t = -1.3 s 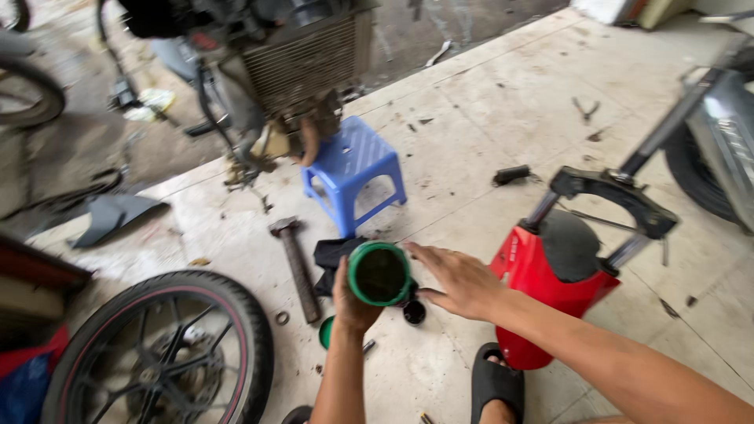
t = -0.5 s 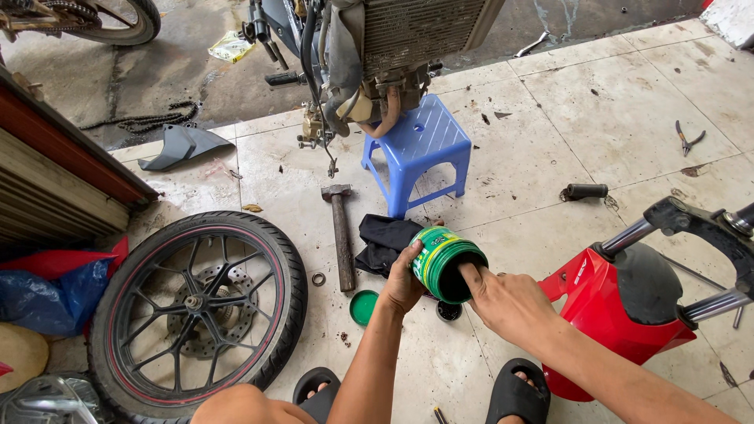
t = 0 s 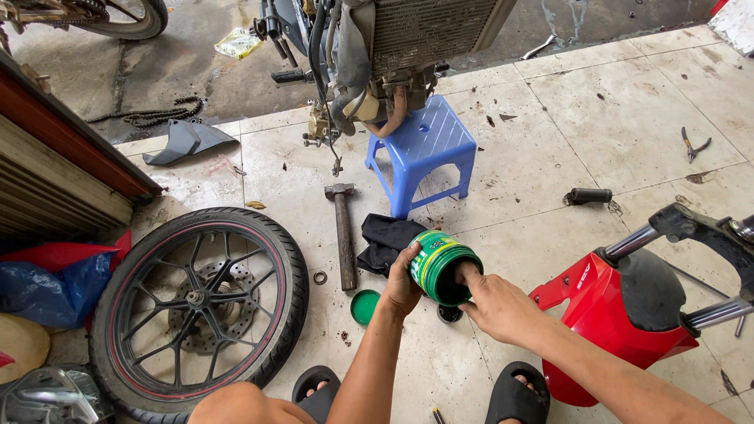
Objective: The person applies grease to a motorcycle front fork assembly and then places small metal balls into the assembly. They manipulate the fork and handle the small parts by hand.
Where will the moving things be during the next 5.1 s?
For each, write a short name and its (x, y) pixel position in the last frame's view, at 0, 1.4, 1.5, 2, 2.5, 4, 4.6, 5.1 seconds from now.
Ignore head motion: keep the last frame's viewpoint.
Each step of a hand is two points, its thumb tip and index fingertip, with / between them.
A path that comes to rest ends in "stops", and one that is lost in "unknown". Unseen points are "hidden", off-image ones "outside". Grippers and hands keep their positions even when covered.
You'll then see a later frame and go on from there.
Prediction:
green grease jar: (444, 269) (435, 383) (433, 385) (446, 365) stops
front fork assembly with red fender: (646, 294) (646, 294) (646, 294) (646, 294) (649, 288) (572, 261) stops
left hand: (418, 243)/(438, 230) (430, 346)/(408, 354) (425, 349)/(414, 359) (559, 314)/(540, 299) (623, 335)/(556, 309) (579, 260)/(547, 208) (579, 252)/(549, 205) (575, 247)/(545, 203)
right hand: (461, 307)/(461, 274) (753, 303)/outside outside outside outside (659, 213)/(696, 182) (622, 251)/(603, 230) (616, 248)/(593, 219)

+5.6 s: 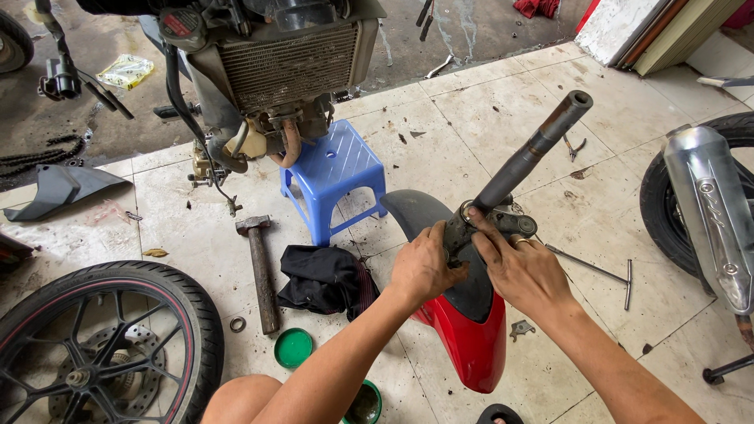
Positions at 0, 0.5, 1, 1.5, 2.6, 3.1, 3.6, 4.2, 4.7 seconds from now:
left hand: (468, 268)/(442, 227) (469, 272)/(443, 229) (472, 282)/(447, 233) (474, 287)/(449, 236) (475, 290)/(452, 240) (470, 283)/(448, 235) (470, 278)/(447, 231) stops
right hand: (500, 258)/(476, 235) (505, 271)/(482, 246) (490, 265)/(475, 239) (491, 259)/(465, 229) (491, 257)/(465, 209) (489, 248)/(457, 200) (496, 267)/(461, 215) (485, 243)/(509, 164) (476, 247)/(490, 163)

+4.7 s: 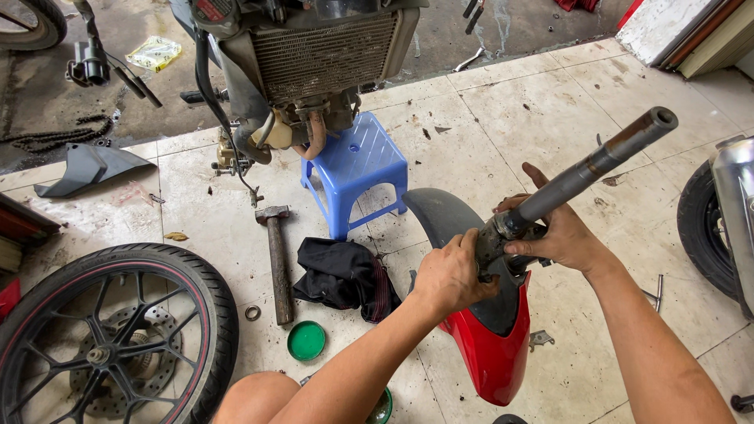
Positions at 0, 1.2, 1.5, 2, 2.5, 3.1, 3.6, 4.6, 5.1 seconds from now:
left hand: (496, 287)/(474, 237) (495, 273)/(471, 226) (490, 271)/(472, 231) (494, 268)/(480, 217) (491, 267)/(471, 222) (490, 268)/(466, 221) stops
right hand: (506, 256)/(528, 167) (550, 252)/(576, 208) (441, 374)/(431, 353) outside/(369, 401) (365, 397)/(368, 416) (551, 281)/(570, 250) (504, 268)/(521, 235) (517, 267)/(543, 219) (537, 270)/(595, 234)

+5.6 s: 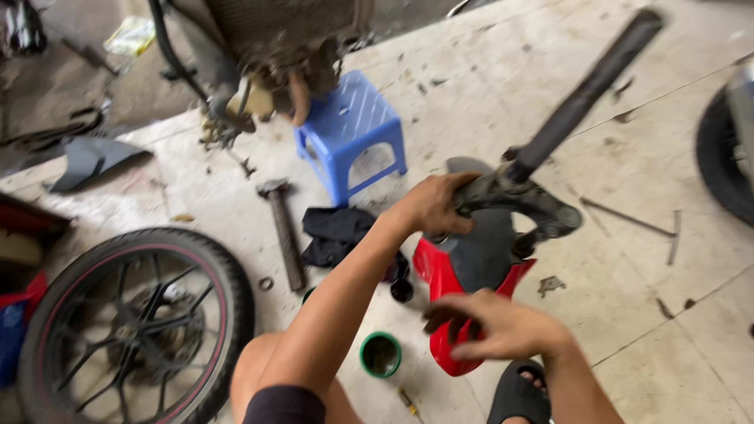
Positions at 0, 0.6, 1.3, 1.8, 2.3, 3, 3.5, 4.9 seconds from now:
front fork assembly with red fender: (483, 250) (487, 260) (477, 262) (475, 259) (468, 263) (470, 265) (472, 263) (479, 258)
left hand: (467, 225)/(485, 178) (487, 232)/(476, 187) (473, 217)/(474, 188) (472, 210)/(474, 188) (465, 221)/(471, 191) (464, 221)/(470, 192) (466, 219)/(472, 191) (481, 212)/(480, 189)

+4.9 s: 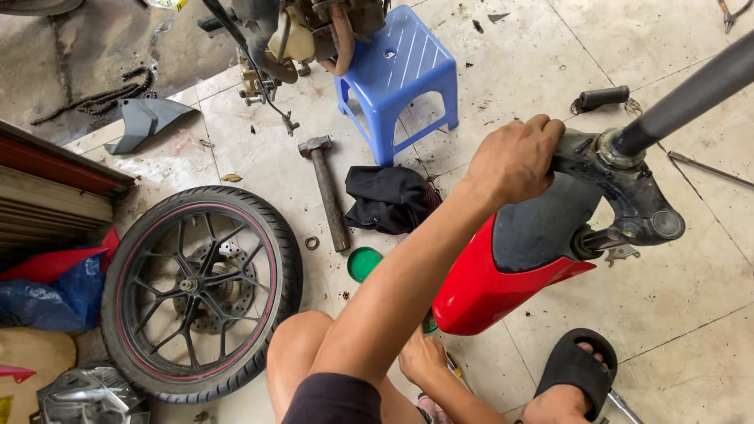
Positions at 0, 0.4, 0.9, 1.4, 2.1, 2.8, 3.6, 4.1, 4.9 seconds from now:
left hand: (548, 171)/(548, 143) (540, 168)/(540, 145) (538, 171)/(538, 141) (532, 173)/(530, 148) (525, 171)/(529, 144) stops
right hand: (406, 347)/(409, 331) (427, 334)/(421, 335) (403, 331)/(413, 306) (393, 325)/(415, 296) (671, 230)/(674, 202) (748, 117)/(710, 117) (723, 145)/(743, 131) (585, 191)/(681, 145) (619, 197)/(719, 90)

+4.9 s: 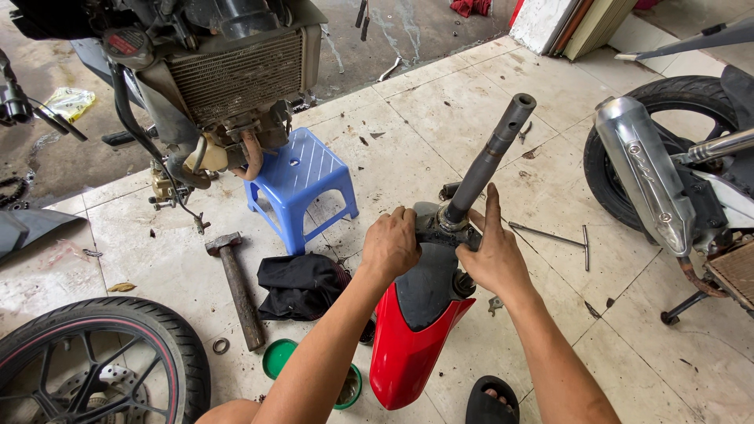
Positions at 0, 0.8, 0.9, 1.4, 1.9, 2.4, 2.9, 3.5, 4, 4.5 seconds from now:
green grease jar: (349, 386) (349, 386) (349, 386) (349, 386) (349, 386) hidden hidden (348, 414) (448, 387) (492, 336)
right hand: (465, 253)/(496, 186) (489, 267)/(510, 223) (468, 291)/(470, 250) outside/(346, 412) outside/(351, 392) outside outside outside/(330, 412) (462, 411)/(433, 372) (484, 312)/(500, 310)

